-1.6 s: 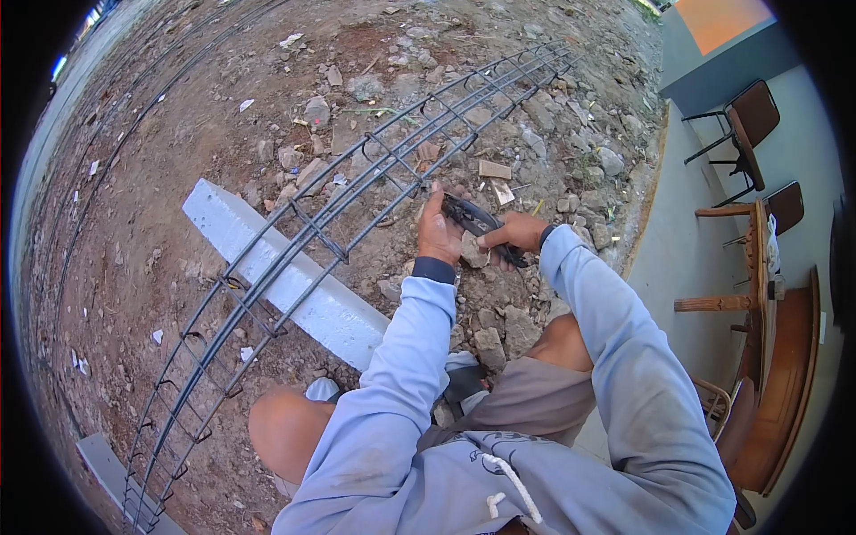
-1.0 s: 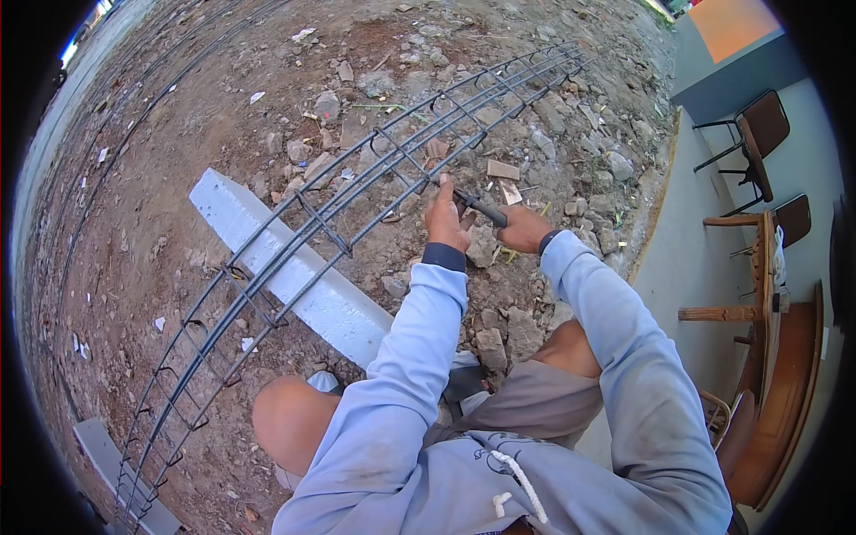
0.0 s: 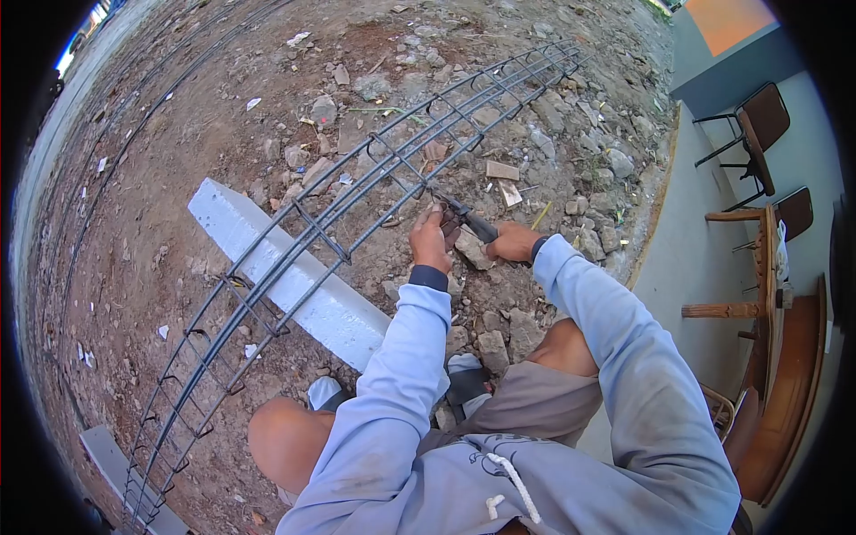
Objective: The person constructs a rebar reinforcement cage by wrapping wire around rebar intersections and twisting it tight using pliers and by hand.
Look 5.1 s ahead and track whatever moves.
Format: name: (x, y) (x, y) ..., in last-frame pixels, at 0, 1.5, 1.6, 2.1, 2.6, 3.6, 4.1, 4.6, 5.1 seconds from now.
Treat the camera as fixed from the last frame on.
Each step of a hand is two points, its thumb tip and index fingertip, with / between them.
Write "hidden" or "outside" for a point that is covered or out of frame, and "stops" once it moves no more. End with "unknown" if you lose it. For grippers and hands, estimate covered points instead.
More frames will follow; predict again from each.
long steel rebar cage: (318, 227) (318, 227) (318, 227) (318, 227) (318, 227) (212, 347) (209, 343) (209, 357) (202, 376)
black pliers: (472, 222) (501, 204) (499, 206) (468, 244) stops
thin tie wire: hidden (422, 209) (409, 220) (393, 244) hidden hidden hidden hidden hidden
left hand: (435, 208)/(441, 206) (431, 206)/(433, 215) (422, 215)/(424, 223) (373, 235)/(373, 239) (290, 301)/(291, 300) (231, 402)/(216, 393) (221, 409)/(232, 401) (235, 397)/(239, 385) (230, 408)/(237, 391)
right hand: (486, 253)/(496, 257) (514, 229)/(524, 224) (511, 227)/(521, 223) (427, 196)/(428, 199) (395, 270)/(397, 270) (299, 340)/(282, 322) (287, 334)/(268, 317) (286, 358)/(270, 330) (274, 371)/(265, 349)

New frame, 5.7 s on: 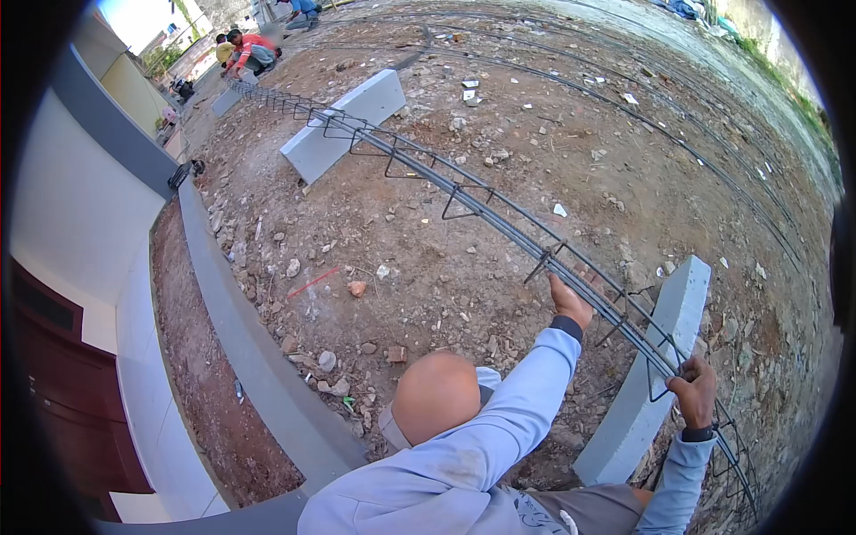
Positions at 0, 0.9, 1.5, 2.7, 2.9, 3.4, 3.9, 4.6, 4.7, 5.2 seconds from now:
long steel rebar cage: (605, 305) (607, 323) (620, 304) (610, 290) stops
left hand: (551, 269)/(580, 264) (542, 291)/(575, 297) (565, 293)/(573, 301) (621, 378)/(613, 384) (647, 382)/(639, 385) (658, 400)/(651, 401) (649, 429)/(643, 427) (672, 465)/(670, 456) (676, 469)/(673, 462) (671, 456)/(665, 457)
right hand: (673, 384)/(685, 376) (696, 354)/(706, 354) (711, 338)/(714, 343) (641, 500)/(643, 500) (641, 496)/(642, 497) (641, 526)/(642, 523) (629, 477)/(638, 475) (662, 497)/(663, 486) (660, 495)/(660, 485) (659, 480)/(656, 472)

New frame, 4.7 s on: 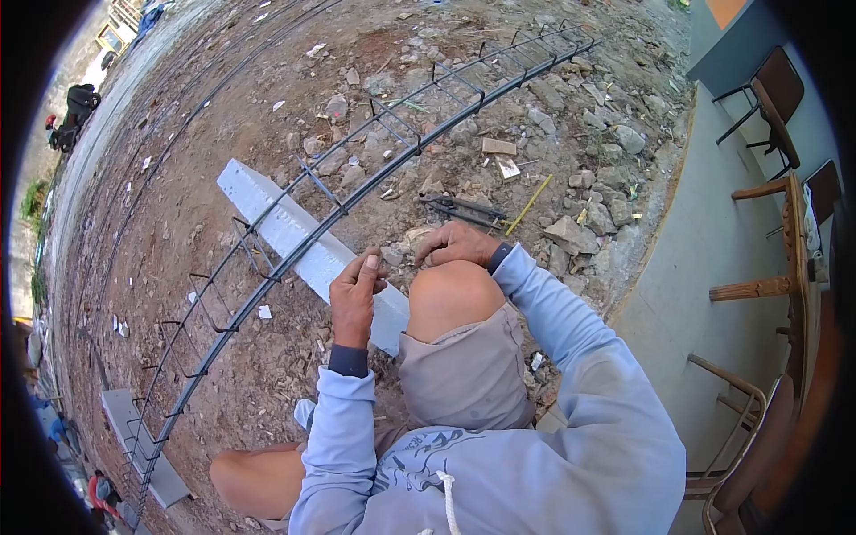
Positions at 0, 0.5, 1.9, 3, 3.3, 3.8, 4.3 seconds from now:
long steel rebar cage: (270, 254) (270, 254) (270, 254) (270, 254) (270, 254) (263, 275) (275, 271)
black pliers: (464, 210) (464, 210) (366, 228) hidden hidden hidden hidden
thin tie wire: (401, 265) (390, 262) (228, 347) (229, 389) (189, 279) hidden hidden
left hand: (372, 258)/(377, 252) (363, 259)/(374, 258) (211, 350)/(232, 340) (185, 393)/(208, 377) (143, 423)/(156, 411) (164, 356)/(167, 351) (162, 354)/(166, 347)
right hand: (431, 261)/(419, 259) (410, 261)/(402, 262) (393, 239)/(384, 207) (245, 385)/(248, 377) (209, 281)/(216, 272) (241, 307)/(251, 298) (222, 273)/(231, 268)

